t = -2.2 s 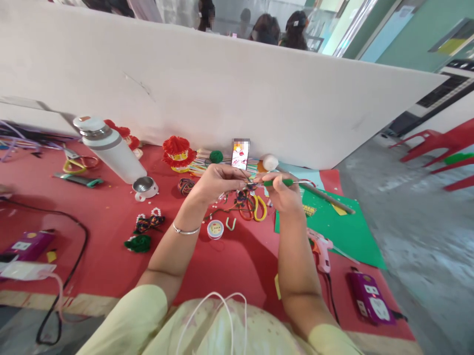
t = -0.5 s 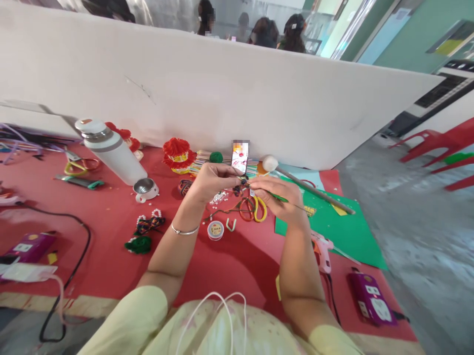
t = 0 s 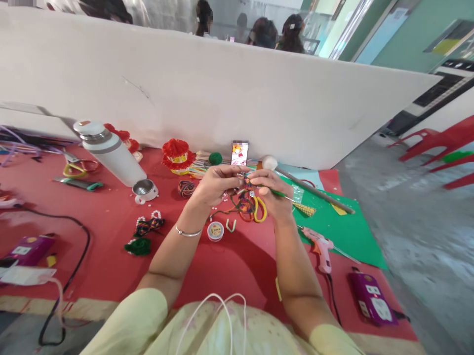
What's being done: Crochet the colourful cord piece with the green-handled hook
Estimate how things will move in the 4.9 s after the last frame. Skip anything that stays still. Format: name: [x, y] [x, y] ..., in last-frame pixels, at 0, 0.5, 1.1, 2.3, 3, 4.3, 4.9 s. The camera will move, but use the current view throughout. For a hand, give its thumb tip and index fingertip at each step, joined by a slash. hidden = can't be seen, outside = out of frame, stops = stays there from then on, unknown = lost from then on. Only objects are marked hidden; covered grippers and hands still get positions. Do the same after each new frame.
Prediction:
colourful crocheted cord piece: [244, 195] [241, 191] [239, 187] [242, 196] [247, 184] [248, 197] [247, 195]
left hand: [248, 183]/[249, 171] [248, 179]/[247, 165] [246, 173]/[245, 164] [244, 187]/[249, 175] [250, 176]/[247, 161] [246, 185]/[252, 172] [250, 182]/[252, 171]
right hand: [260, 190]/[251, 182] [256, 190]/[250, 178] [259, 190]/[256, 176] [275, 187]/[260, 186] [251, 184]/[249, 174] [271, 188]/[256, 185] [271, 185]/[260, 178]

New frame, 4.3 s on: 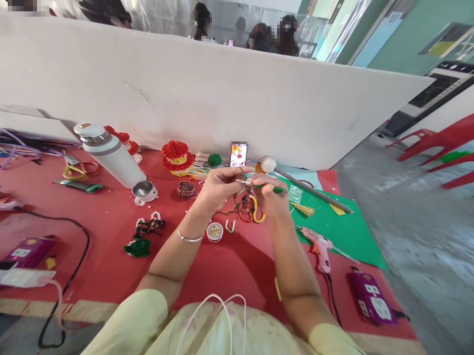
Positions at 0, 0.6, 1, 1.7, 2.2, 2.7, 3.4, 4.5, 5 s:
green-handled crochet hook: [270, 187] [274, 186] [279, 189] [273, 194] [277, 188] [270, 189] [277, 191] [272, 189] [280, 192]
colourful crocheted cord piece: [246, 197] [246, 195] [243, 189] [242, 196] [239, 192] [243, 191] [241, 193] [241, 185] [238, 193]
left hand: [245, 185]/[250, 173] [249, 182]/[251, 171] [245, 186]/[246, 182] [239, 183]/[242, 176] [241, 189]/[244, 182] [248, 175]/[246, 163] [242, 179]/[243, 169] [246, 181]/[247, 166] [240, 180]/[247, 170]
right hand: [268, 188]/[254, 185] [269, 185]/[258, 178] [266, 187]/[258, 186] [251, 193]/[245, 185] [268, 182]/[258, 187] [254, 184]/[248, 175] [260, 189]/[254, 182] [261, 184]/[254, 179] [261, 190]/[257, 181]

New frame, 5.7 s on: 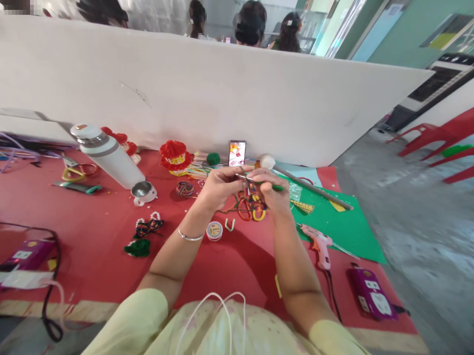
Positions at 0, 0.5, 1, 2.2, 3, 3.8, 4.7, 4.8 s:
green-handled crochet hook: [270, 185] [276, 184] [280, 189] [267, 202] [265, 191] [270, 186] [280, 190] [277, 187]
colourful crocheted cord piece: [252, 195] [243, 195] [241, 186] [238, 186] [238, 189] [239, 191] [234, 196] [237, 196]
left hand: [249, 184]/[251, 171] [246, 184]/[247, 176] [241, 181]/[245, 179] [237, 180]/[240, 181] [243, 178]/[244, 172] [242, 175]/[242, 168] [240, 186]/[243, 178] [243, 185]/[246, 176]
right hand: [263, 187]/[255, 181] [268, 184]/[256, 181] [259, 187]/[253, 187] [244, 193]/[238, 187] [245, 187]/[242, 177] [255, 186]/[251, 176] [268, 190]/[260, 188] [269, 186]/[260, 184]

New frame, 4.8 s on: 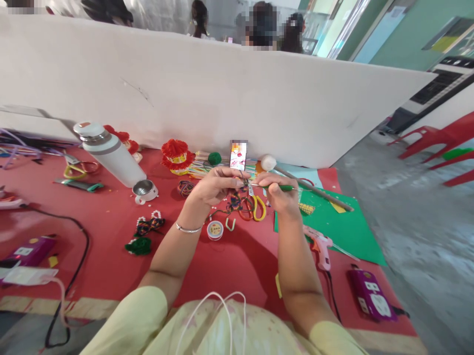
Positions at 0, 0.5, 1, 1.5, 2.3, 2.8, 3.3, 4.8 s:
green-handled crochet hook: [278, 187] [271, 185] [281, 193] [288, 193] [279, 183] [278, 184] [278, 189] [264, 190]
colourful crocheted cord piece: [238, 195] [241, 193] [236, 195] [235, 202] [243, 190] [240, 196] [243, 187] [241, 186]
left hand: [245, 184]/[248, 176] [242, 177]/[245, 171] [239, 187]/[245, 179] [245, 196]/[248, 192] [248, 179]/[247, 170] [247, 187]/[248, 179] [242, 181]/[246, 180] [248, 172]/[243, 164]
right hand: [271, 186]/[261, 184] [258, 185]/[254, 177] [262, 198]/[257, 189] [272, 199]/[264, 197] [267, 177]/[259, 176] [270, 179]/[262, 181] [260, 185]/[254, 184] [249, 183]/[247, 174]

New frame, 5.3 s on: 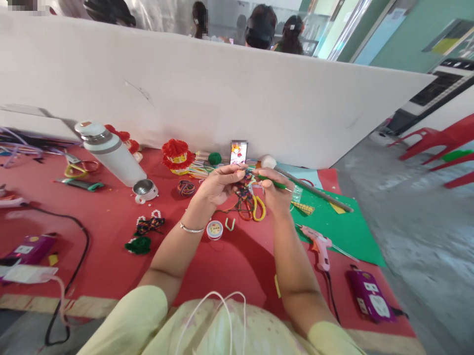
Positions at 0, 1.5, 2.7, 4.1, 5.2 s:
green-handled crochet hook: [274, 182] [286, 187] [282, 188] [284, 188] [274, 186]
left hand: [246, 174]/[243, 167] [241, 174]/[239, 168] [242, 175]/[240, 171] [242, 174]/[239, 172] [251, 178]/[244, 145]
right hand: [261, 183]/[256, 173] [268, 186]/[264, 178] [261, 185]/[261, 179] [263, 183]/[261, 178] [255, 180]/[254, 174]

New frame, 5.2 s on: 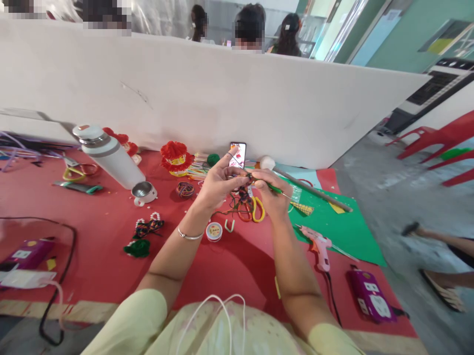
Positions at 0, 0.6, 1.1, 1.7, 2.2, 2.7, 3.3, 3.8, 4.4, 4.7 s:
green-handled crochet hook: [273, 187] [273, 182] [271, 183] [274, 188] [270, 198] [270, 187] [261, 200] [277, 190] [259, 200] [279, 191]
colourful crocheted cord piece: [244, 192] [241, 185] [238, 193] [242, 185] [239, 190] [243, 194] [241, 191] [235, 191] [242, 182] [236, 192]
left hand: [249, 180]/[243, 147] [246, 177]/[239, 153] [244, 183]/[245, 164] [242, 178]/[239, 160] [239, 182]/[240, 167] [245, 184]/[247, 169] [246, 175]/[245, 164] [240, 184]/[243, 173] [247, 173]/[245, 166] [241, 182]/[243, 173]
right hand: [254, 182]/[252, 175] [258, 178]/[254, 175] [267, 176]/[260, 179] [254, 185]/[249, 178] [248, 194]/[242, 186] [258, 185]/[250, 179] [243, 189]/[244, 180] [258, 192]/[257, 185] [243, 186]/[243, 177] [257, 190]/[255, 180]

